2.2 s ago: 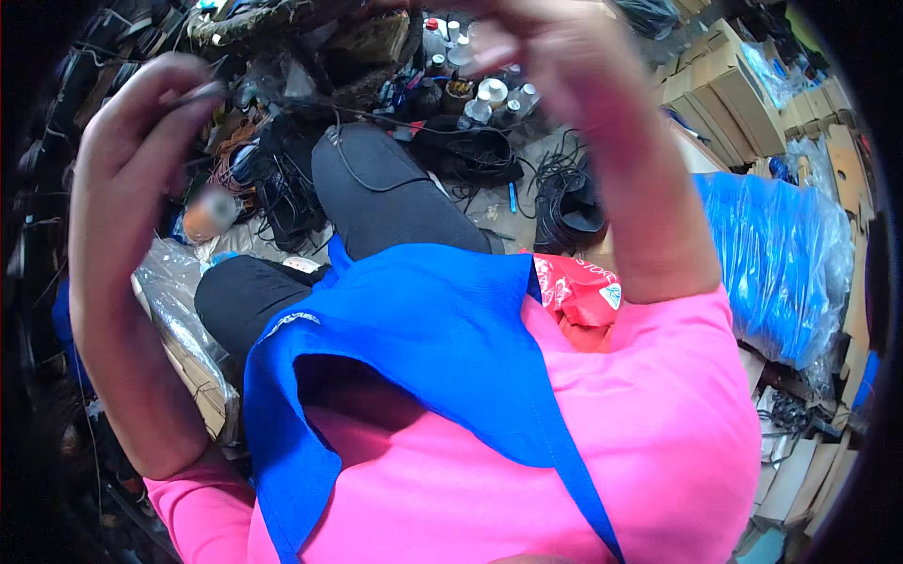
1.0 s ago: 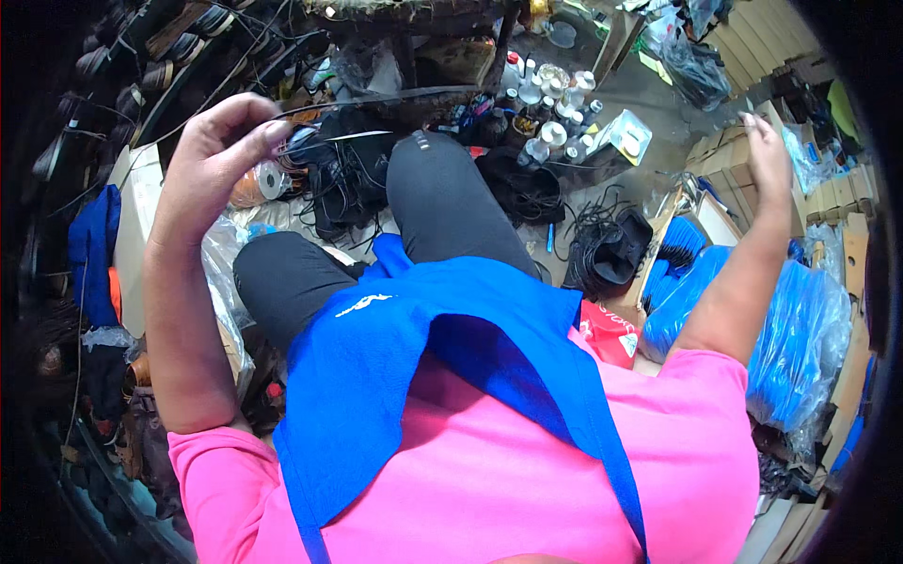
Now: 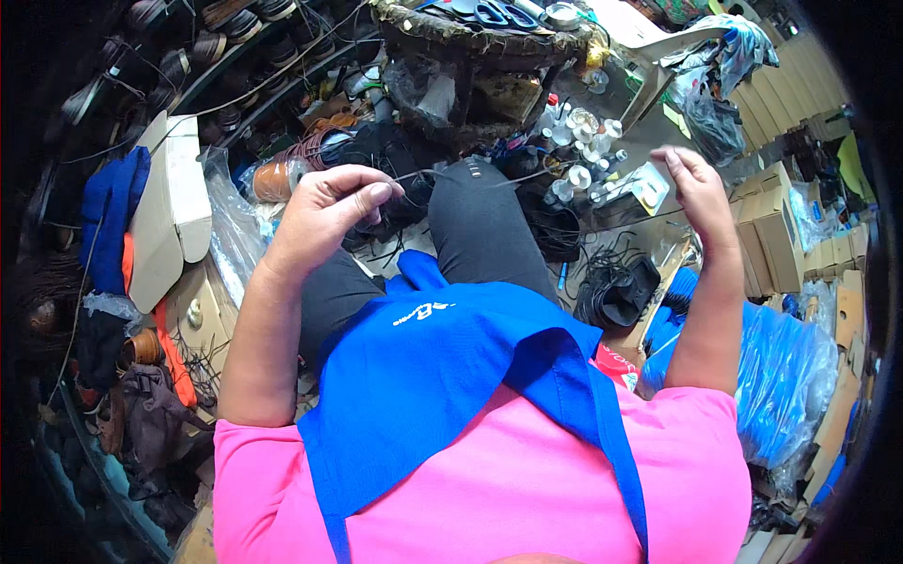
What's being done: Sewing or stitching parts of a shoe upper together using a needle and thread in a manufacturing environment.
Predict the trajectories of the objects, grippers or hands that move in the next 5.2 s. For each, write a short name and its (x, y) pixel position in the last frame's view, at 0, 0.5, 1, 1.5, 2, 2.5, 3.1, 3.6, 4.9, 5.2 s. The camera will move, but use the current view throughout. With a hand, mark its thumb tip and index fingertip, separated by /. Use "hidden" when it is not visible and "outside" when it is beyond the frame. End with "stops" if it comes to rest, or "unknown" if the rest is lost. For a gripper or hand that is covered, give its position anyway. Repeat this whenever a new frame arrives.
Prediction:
black stitching cord with needles: (487, 185) (388, 211) (383, 205) (417, 191) (556, 110) (439, 303) (441, 307) (576, 156) (426, 233) (335, 282)
left hand: (392, 195)/(397, 193) (387, 181)/(388, 171) (370, 187)/(372, 185) (406, 171)/(405, 163) (405, 200)/(407, 204) (193, 269)/(197, 247) (279, 209)/(282, 183) (573, 200)/(576, 185) unknown
right hand: (670, 147)/(653, 151) (405, 176)/(403, 178) (395, 211)/(379, 183) (432, 177)/(429, 168) (678, 58)/(668, 62) (630, 238)/(628, 237) (556, 246)/(554, 245) (626, 125)/(609, 123) (698, 120)/(684, 112) (712, 101)/(694, 87)

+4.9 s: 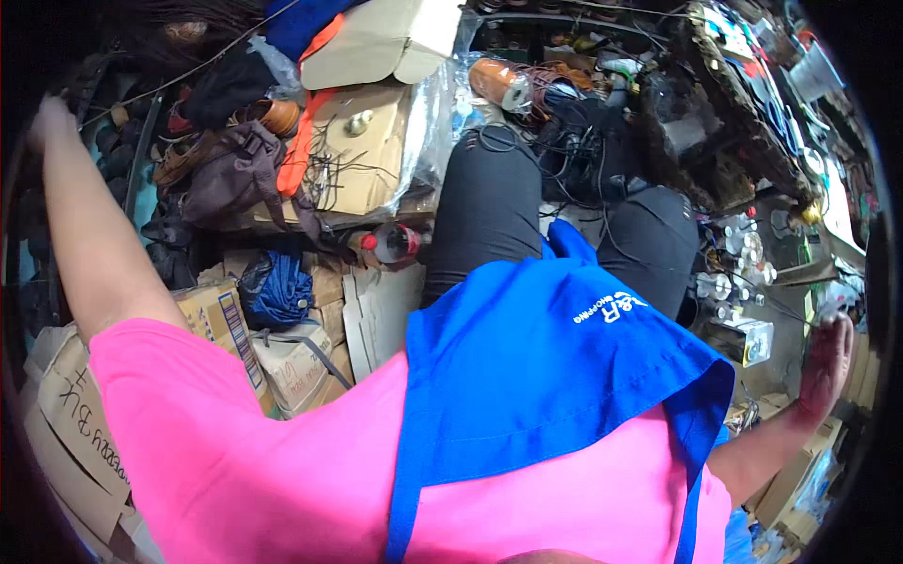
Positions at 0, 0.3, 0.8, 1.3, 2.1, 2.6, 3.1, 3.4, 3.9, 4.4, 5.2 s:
black stitching cord with needles: (607, 226) (603, 208) (614, 210) (601, 191) (630, 216) (601, 179) (644, 233) (659, 233) (732, 281) (636, 258) (567, 255)
right hand: (839, 331)/(836, 316) (853, 327)/(850, 305) (847, 318)/(845, 296) (837, 282)/(835, 264) (833, 317)/(832, 300) (803, 249)/(800, 230) (675, 181)/(661, 179) (675, 199)/(661, 193) (809, 265)/(804, 252) (692, 317)/(691, 315) (669, 333)/(667, 328)

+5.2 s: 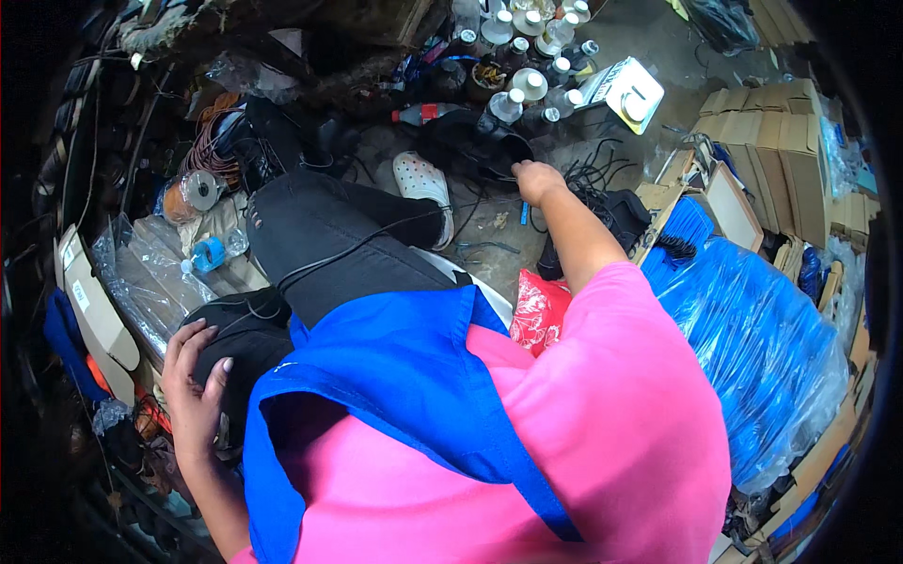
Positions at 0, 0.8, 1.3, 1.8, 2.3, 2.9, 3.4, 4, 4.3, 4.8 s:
black stitching cord with needles: (360, 243) (358, 233) (314, 279) (340, 244) (336, 290) (322, 268) (282, 455) (366, 259) (327, 290) (228, 357)
black leather shoe upper: (460, 147) (460, 147) (460, 147) (460, 147) (460, 147) (421, 144) (218, 333) (192, 271) (171, 263) (155, 317)
left hand: (223, 365)/(209, 333) (229, 322)/(218, 291) (392, 87)/(419, 106) (186, 308)/(181, 296) (201, 332)/(194, 323) (190, 323)/(178, 310) (129, 416)/(124, 321) (174, 292)/(181, 255) (151, 274)/(150, 245) (195, 369)/(152, 353)
right hand: (525, 183)/(520, 177) (522, 166)/(523, 160) (548, 114)/(527, 104) (501, 171)/(504, 163) (386, 191)/(386, 189) (410, 120)/(411, 122) (106, 487)/(121, 390) outside (317, 68)/(303, 57) (166, 327)/(181, 301)

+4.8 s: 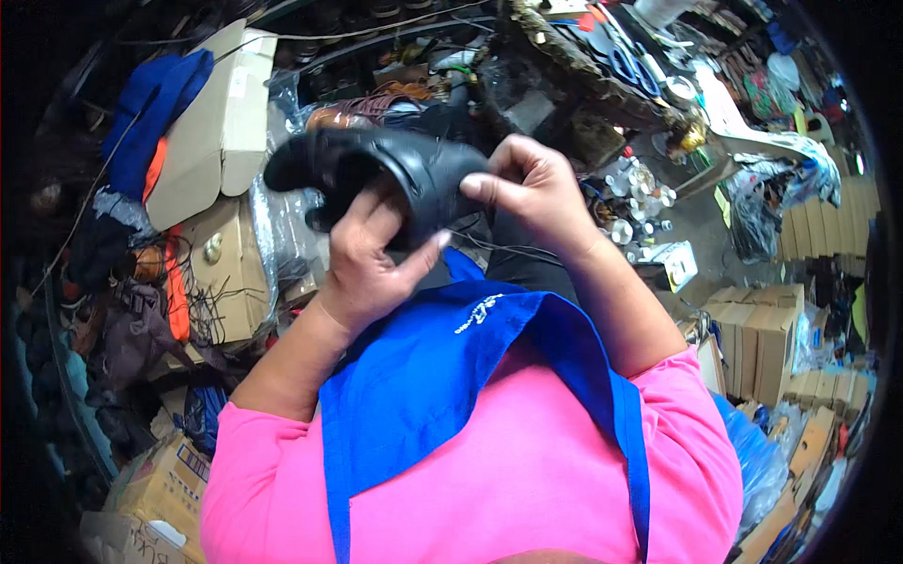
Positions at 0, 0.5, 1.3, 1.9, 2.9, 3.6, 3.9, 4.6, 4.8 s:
black stitching cord with needles: (508, 250) (532, 222) (563, 215) (530, 239) (577, 251) (640, 206) (611, 232) (552, 259) (537, 262)
black leather shoe upper: (395, 172) (369, 222) (377, 226) (404, 198) (429, 148) (370, 251) (460, 140) (513, 115) (471, 151)
left hand: (432, 239)/(423, 188) (377, 197)/(411, 197) (425, 249)/(431, 228) (431, 209)/(441, 199) (499, 252)/(501, 167) (458, 279)/(471, 265) (460, 120)/(500, 121) (520, 74)/(542, 81) (482, 108)/(502, 114)
right hand: (468, 187)/(498, 187) (406, 236)/(430, 227) (444, 237)/(447, 235) (478, 195)/(500, 204) (546, 176)/(519, 163) (544, 345)/(560, 309) (600, 188)/(558, 153) (559, 77)/(544, 90) (506, 120)/(502, 130)

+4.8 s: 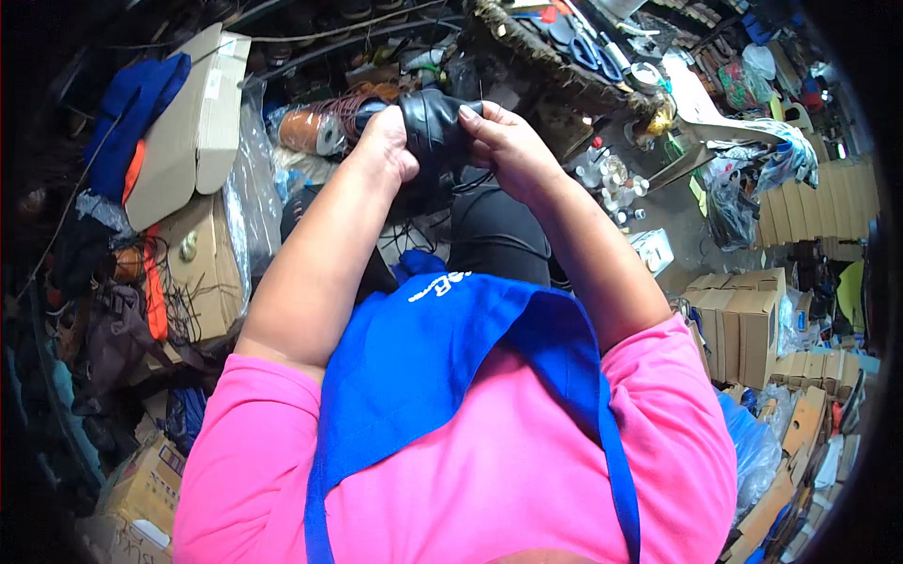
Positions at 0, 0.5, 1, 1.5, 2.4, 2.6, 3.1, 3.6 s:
black stitching cord with needles: (501, 245) (477, 235) (477, 214) (471, 218) (467, 213) (466, 213) (455, 214) (453, 209)
black leather shoe upper: (433, 141) (414, 186) (423, 183) (425, 186) (428, 185) (430, 185) (436, 190) (435, 190)
left hand: (444, 100)/(463, 105) (386, 162)/(407, 157) (391, 151)/(420, 160) (397, 152)/(425, 163) (398, 153)/(423, 163) (399, 152)/(424, 162) (411, 158)/(430, 162) (422, 174)/(428, 171)
right hand: (465, 109)/(461, 118) (435, 141)/(433, 150) (486, 160)/(476, 155) (467, 189)/(462, 177) (470, 176)/(472, 168) (467, 178)/(469, 173) (470, 186)/(471, 182) (468, 185)/(465, 180)

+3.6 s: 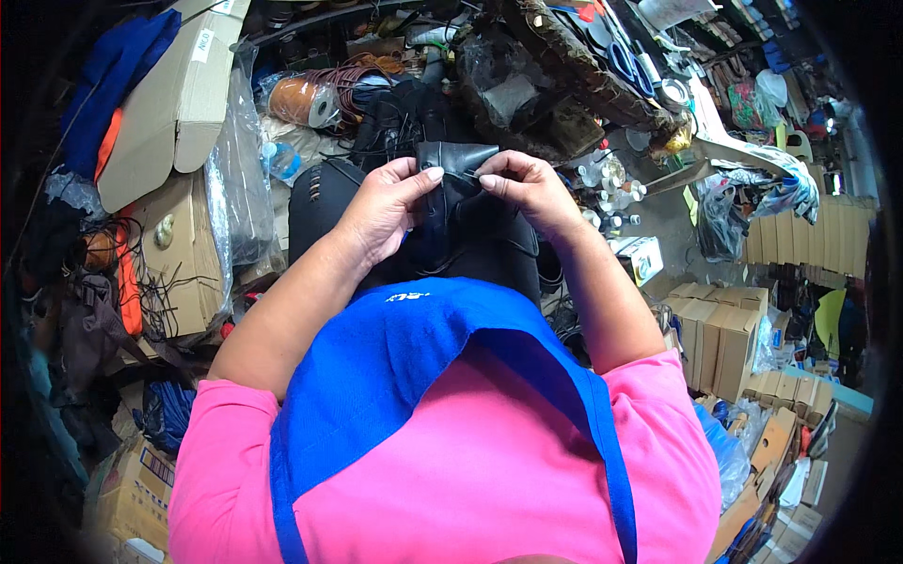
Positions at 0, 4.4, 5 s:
black stitching cord with needles: (463, 209) (446, 122) (474, 158)
black leather shoe upper: (446, 186) (336, 50) (438, 88)
left hand: (435, 168)/(440, 164) (334, 39)/(334, 36) (441, 107)/(437, 97)
right hand: (482, 185)/(479, 178) (793, 410)/(809, 388) (496, 144)/(513, 120)

